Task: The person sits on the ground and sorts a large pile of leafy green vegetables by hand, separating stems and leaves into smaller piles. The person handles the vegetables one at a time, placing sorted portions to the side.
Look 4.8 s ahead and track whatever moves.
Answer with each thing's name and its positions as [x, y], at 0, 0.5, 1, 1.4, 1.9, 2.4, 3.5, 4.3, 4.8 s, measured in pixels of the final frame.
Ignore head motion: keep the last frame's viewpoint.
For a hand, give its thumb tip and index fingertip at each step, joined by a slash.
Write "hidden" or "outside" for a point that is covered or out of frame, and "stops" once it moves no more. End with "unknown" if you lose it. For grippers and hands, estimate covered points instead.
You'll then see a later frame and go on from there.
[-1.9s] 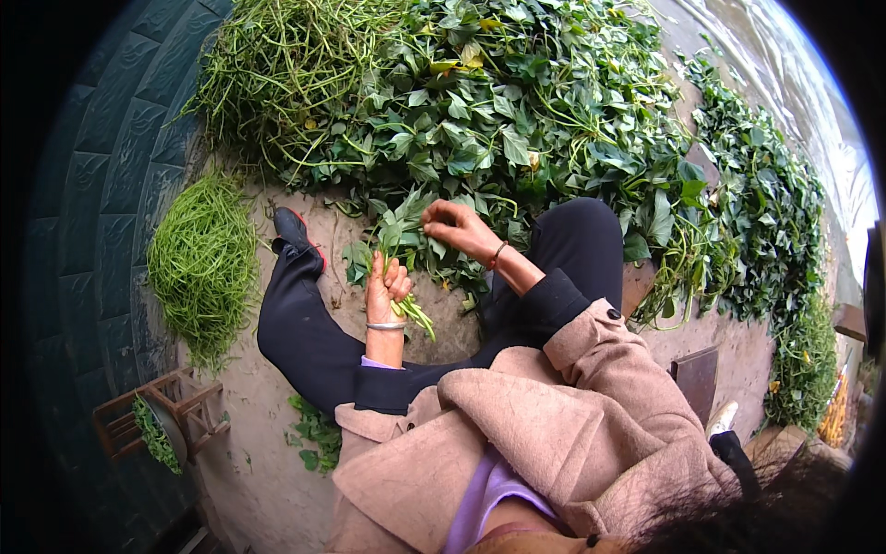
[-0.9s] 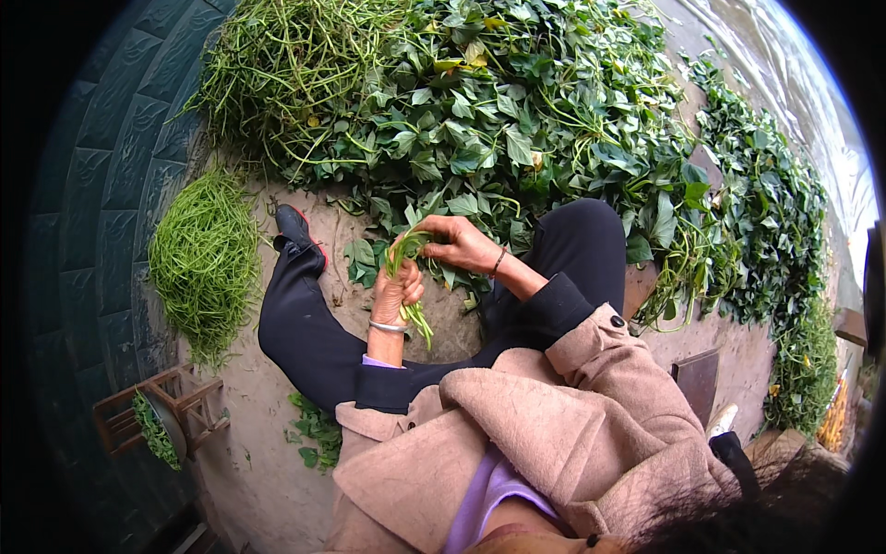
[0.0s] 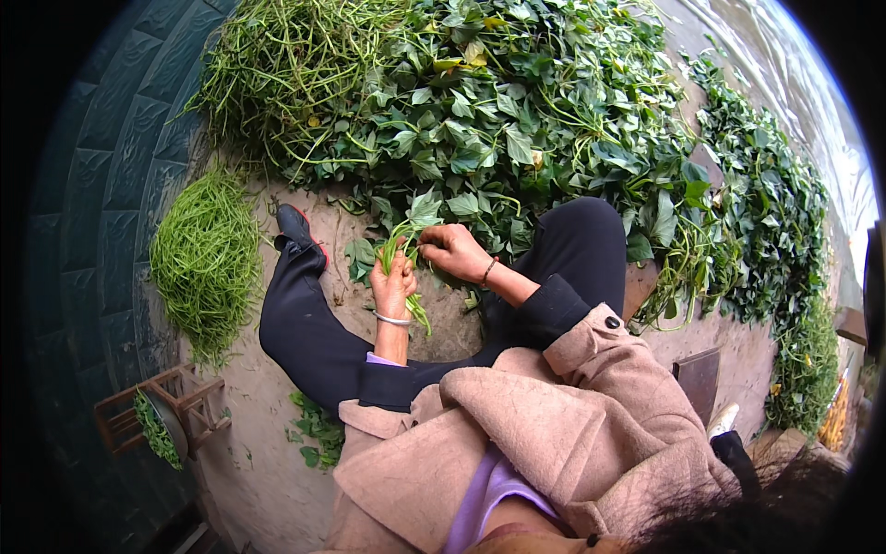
bundle of trimmed green stems: [400, 277] [398, 278] [399, 280] [398, 281] [402, 282] [402, 285] [421, 298] hidden hidden
left hand: [401, 251]/[403, 239] [394, 253]/[405, 238] [396, 253]/[409, 240] [392, 254]/[405, 239] [402, 253]/[413, 241] [401, 256]/[415, 244] [409, 274]/[419, 263] [210, 518]/[200, 466] outside
right hand: [425, 247]/[422, 245] [429, 236]/[423, 226] [438, 218]/[436, 219] [426, 233]/[419, 219] [447, 208]/[445, 210] [433, 234]/[432, 228] [455, 227]/[460, 208] [446, 244]/[450, 230] [440, 244]/[441, 230]

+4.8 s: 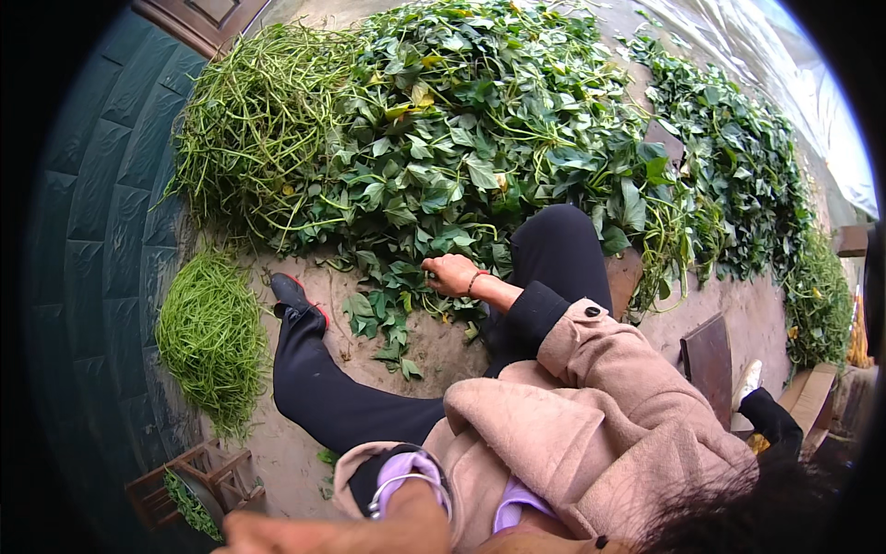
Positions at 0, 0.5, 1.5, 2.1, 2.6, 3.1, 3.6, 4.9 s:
long leafy vine: hidden hidden [435, 142] [493, 134] [524, 131] [386, 61] [344, 166] [318, 187]
left hand: outside [255, 369]/[245, 359] [391, 300]/[394, 293] [393, 308]/[397, 302] [408, 299]/[414, 293] [332, 302]/[337, 292] [319, 213]/[325, 203] [317, 208]/[322, 196]
right hand: [429, 282]/[428, 268] [469, 181]/[475, 175] [451, 148]/[448, 139] [520, 137]/[524, 131] [515, 139]/[532, 131] [387, 86]/[376, 86] [352, 170]/[344, 171] [347, 166]/[353, 163]

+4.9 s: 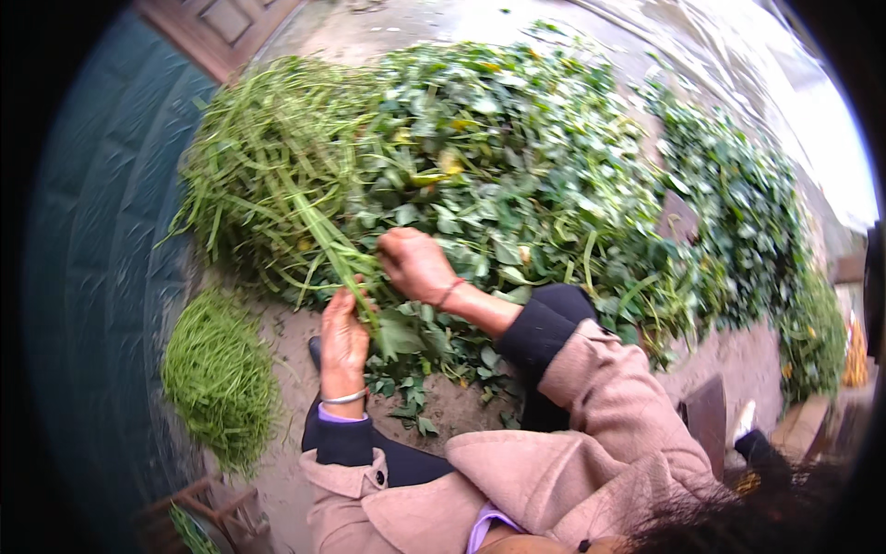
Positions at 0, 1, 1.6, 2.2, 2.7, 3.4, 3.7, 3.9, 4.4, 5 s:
long leafy vine: [349, 274] [389, 268] [386, 280] [396, 266] [349, 275] [371, 261] [417, 254] [409, 254] [384, 262] [347, 267]
bunch of leafy stalks: hidden hidden hidden hidden hidden hidden hidden hidden [456, 180] [417, 218]
left hand: [347, 296]/[351, 281] [380, 306]/[395, 297] [380, 310]/[382, 305] [400, 304]/[397, 296] [368, 298]/[366, 296] [381, 294]/[385, 293] [412, 305]/[405, 305] [392, 306]/[394, 307] [353, 305]/[358, 310] [346, 292]/[355, 299]
right hand: [380, 256]/[385, 253] [401, 223]/[396, 214] [428, 193]/[427, 194] [414, 204]/[416, 207] [391, 273]/[396, 280] [399, 227]/[409, 228] [403, 213]/[427, 208] [426, 203]/[440, 208] [453, 181]/[462, 179] [395, 223]/[395, 228]

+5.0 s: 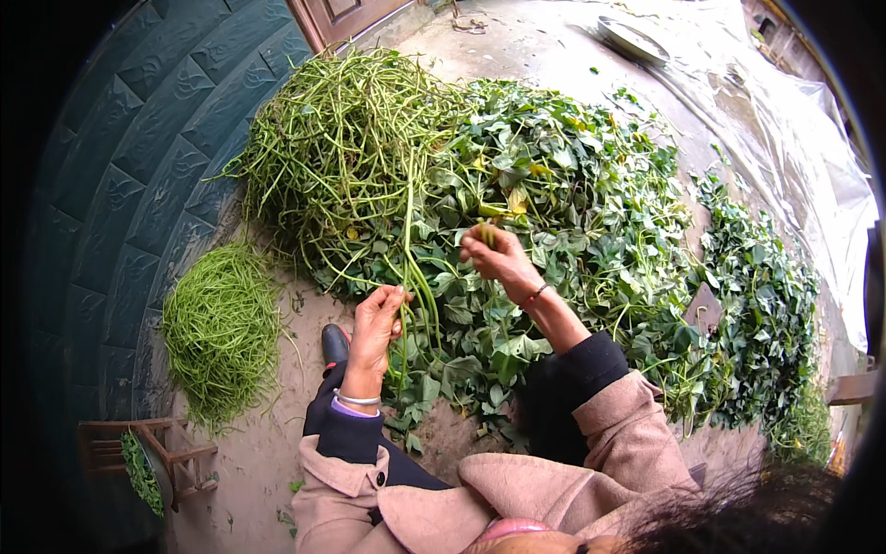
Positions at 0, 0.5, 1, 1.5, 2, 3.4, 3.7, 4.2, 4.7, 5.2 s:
long leafy vine: [407, 266] [438, 289] [383, 274] [406, 274] [393, 276] [402, 283] [405, 282] [414, 286] [388, 284] [327, 289]
bunch of leafy stalks: [486, 242] [490, 257] [477, 248] [450, 267] [476, 261] [442, 296] [456, 280] [466, 279] [515, 245] [571, 234]
left hand: [399, 289]/[404, 299] [426, 298]/[430, 312] [370, 291]/[382, 298] [388, 290]/[400, 301] [377, 291]/[389, 301] [423, 301]/[421, 301] [426, 300]/[423, 301] [435, 309]/[431, 307] [406, 312]/[402, 310] [342, 296]/[348, 299]
right hand: [465, 240]/[462, 245] [474, 262]/[472, 262] [464, 243]/[461, 249] [437, 264]/[429, 274] [468, 263]/[469, 259] [443, 301]/[450, 294] [444, 283]/[443, 277] [447, 271]/[446, 276] [524, 220]/[516, 224] [582, 192]/[578, 201]

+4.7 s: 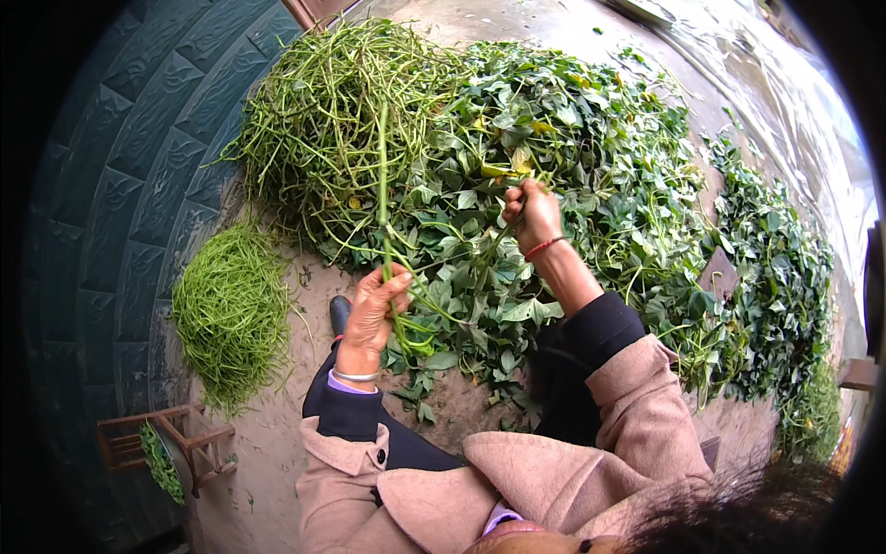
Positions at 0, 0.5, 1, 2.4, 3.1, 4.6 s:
long leafy vine: [386, 249] [325, 259] [401, 252] [365, 252] [404, 246] [425, 266]
bunch of leafy stalks: [521, 205] [579, 192] [463, 238] [503, 205] [468, 228] [507, 238]
left hand: [405, 277]/[402, 276] [341, 265]/[347, 267] [388, 260]/[393, 264] [377, 256]/[392, 257] [396, 256]/[405, 249] [416, 278]/[419, 264]
right hand: [529, 179]/[521, 183] [589, 148]/[586, 158] [438, 247]/[434, 248] [478, 202]/[480, 204] [450, 222]/[444, 243] [481, 239]/[479, 233]

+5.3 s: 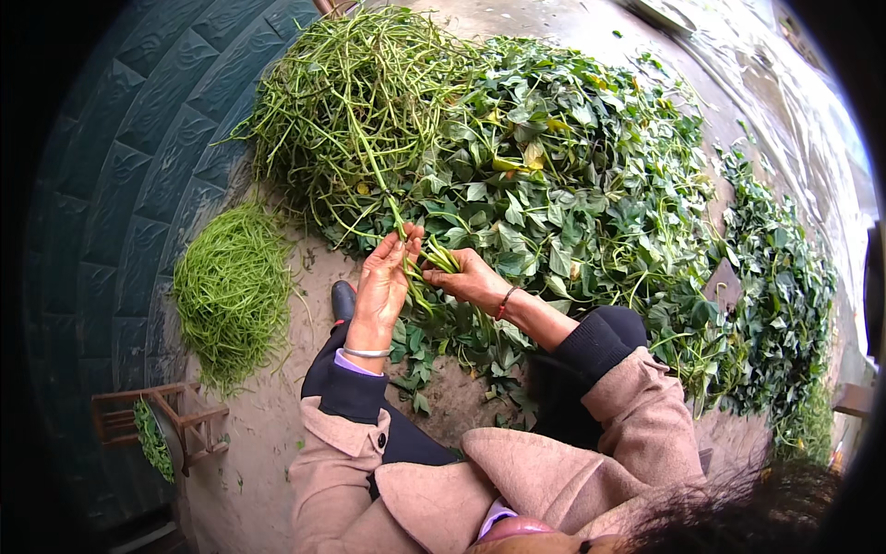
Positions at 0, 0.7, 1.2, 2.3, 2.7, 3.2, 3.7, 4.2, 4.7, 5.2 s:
long leafy vine: [403, 233] [421, 245] [375, 242] [383, 246] [406, 242] [420, 245] [389, 248] [389, 249] [416, 245] [426, 251]
bunch of leafy stalks: [447, 263] [467, 241] [494, 209] [518, 189] [445, 257] [449, 265] [464, 234] [500, 203] [462, 252] [488, 213]
left hand: [399, 244]/[408, 227] [416, 258]/[422, 251] [375, 250]/[383, 243] [386, 257]/[393, 251] [397, 250]/[403, 243] [410, 254]/[415, 249] [388, 250]/[396, 245] [382, 247]/[389, 245] [421, 254]/[420, 234] [426, 278]/[433, 248]
right hand: [423, 278]/[426, 278] [446, 249]/[453, 248] [476, 213]/[480, 222] [510, 194]/[510, 192] [424, 260]/[424, 274] [434, 278]/[434, 272] [451, 239]/[450, 247] [477, 201]/[471, 207] [440, 270]/[437, 258] [477, 221]/[479, 214]

